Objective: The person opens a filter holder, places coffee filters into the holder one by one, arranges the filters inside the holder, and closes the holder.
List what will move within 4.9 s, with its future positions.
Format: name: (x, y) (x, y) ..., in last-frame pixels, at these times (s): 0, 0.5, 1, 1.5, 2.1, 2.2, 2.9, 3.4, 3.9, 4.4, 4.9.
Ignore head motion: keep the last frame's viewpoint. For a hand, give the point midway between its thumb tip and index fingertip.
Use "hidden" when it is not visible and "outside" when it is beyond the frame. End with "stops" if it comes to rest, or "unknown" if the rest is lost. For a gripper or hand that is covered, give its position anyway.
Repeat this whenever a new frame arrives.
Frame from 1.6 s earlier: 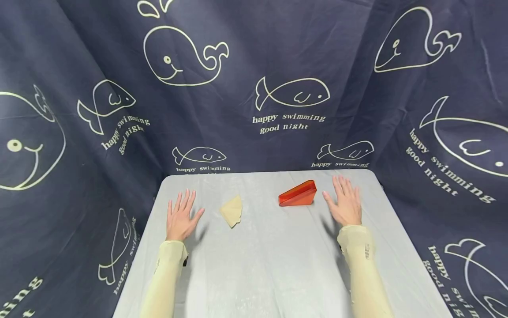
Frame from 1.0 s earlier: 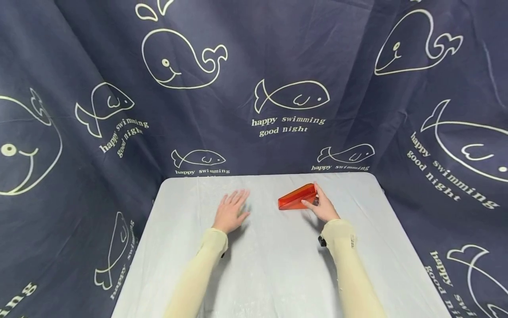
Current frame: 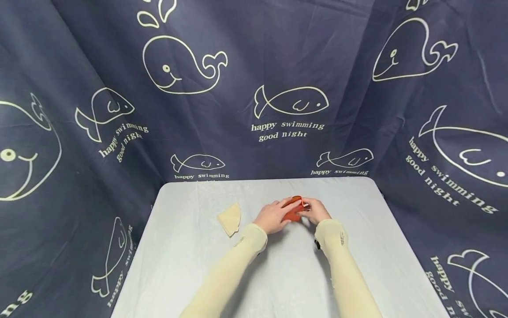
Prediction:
left hand: (301, 212) (303, 209) (300, 205) (290, 201) (274, 196) (273, 195) (259, 198) (253, 201) (256, 201) (258, 202) (247, 198)

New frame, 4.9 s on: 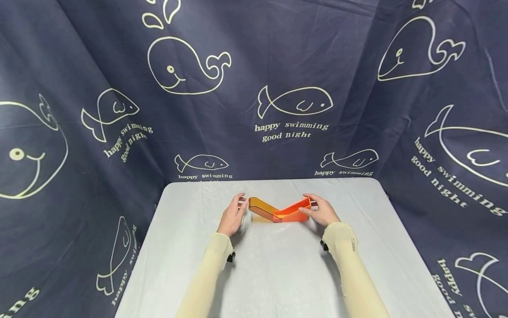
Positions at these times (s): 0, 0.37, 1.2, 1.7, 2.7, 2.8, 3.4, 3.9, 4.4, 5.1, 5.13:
beige paper coffee filter: (233, 219) (236, 220) (235, 218) (235, 218) (236, 216) (237, 215) (235, 205) (239, 197) stops
left hand: (250, 198) (238, 206) (233, 217) (234, 218) (234, 215) (234, 214) (231, 202) (235, 195) (238, 195) stops

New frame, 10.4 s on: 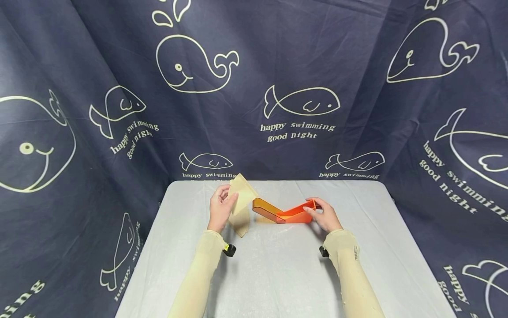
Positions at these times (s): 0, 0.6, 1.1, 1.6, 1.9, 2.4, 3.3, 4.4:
beige paper coffee filter: (242, 193) (244, 193) (246, 192) (248, 192) (252, 191) (273, 192) (296, 200) (300, 209)
left hand: (240, 191) (242, 191) (243, 191) (244, 191) (249, 189) (271, 191) (294, 198) (301, 209)

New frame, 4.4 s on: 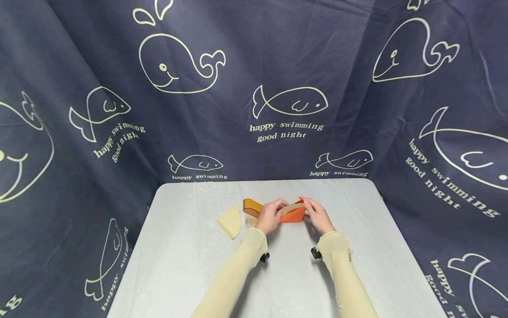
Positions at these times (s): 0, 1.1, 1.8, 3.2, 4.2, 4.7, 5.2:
beige paper coffee filter: (230, 221) (230, 221) (230, 221) (230, 222) (231, 221) (230, 217) (229, 197)
left hand: (292, 209) (293, 214) (290, 212) (229, 217) (229, 220) (228, 212) (228, 194)

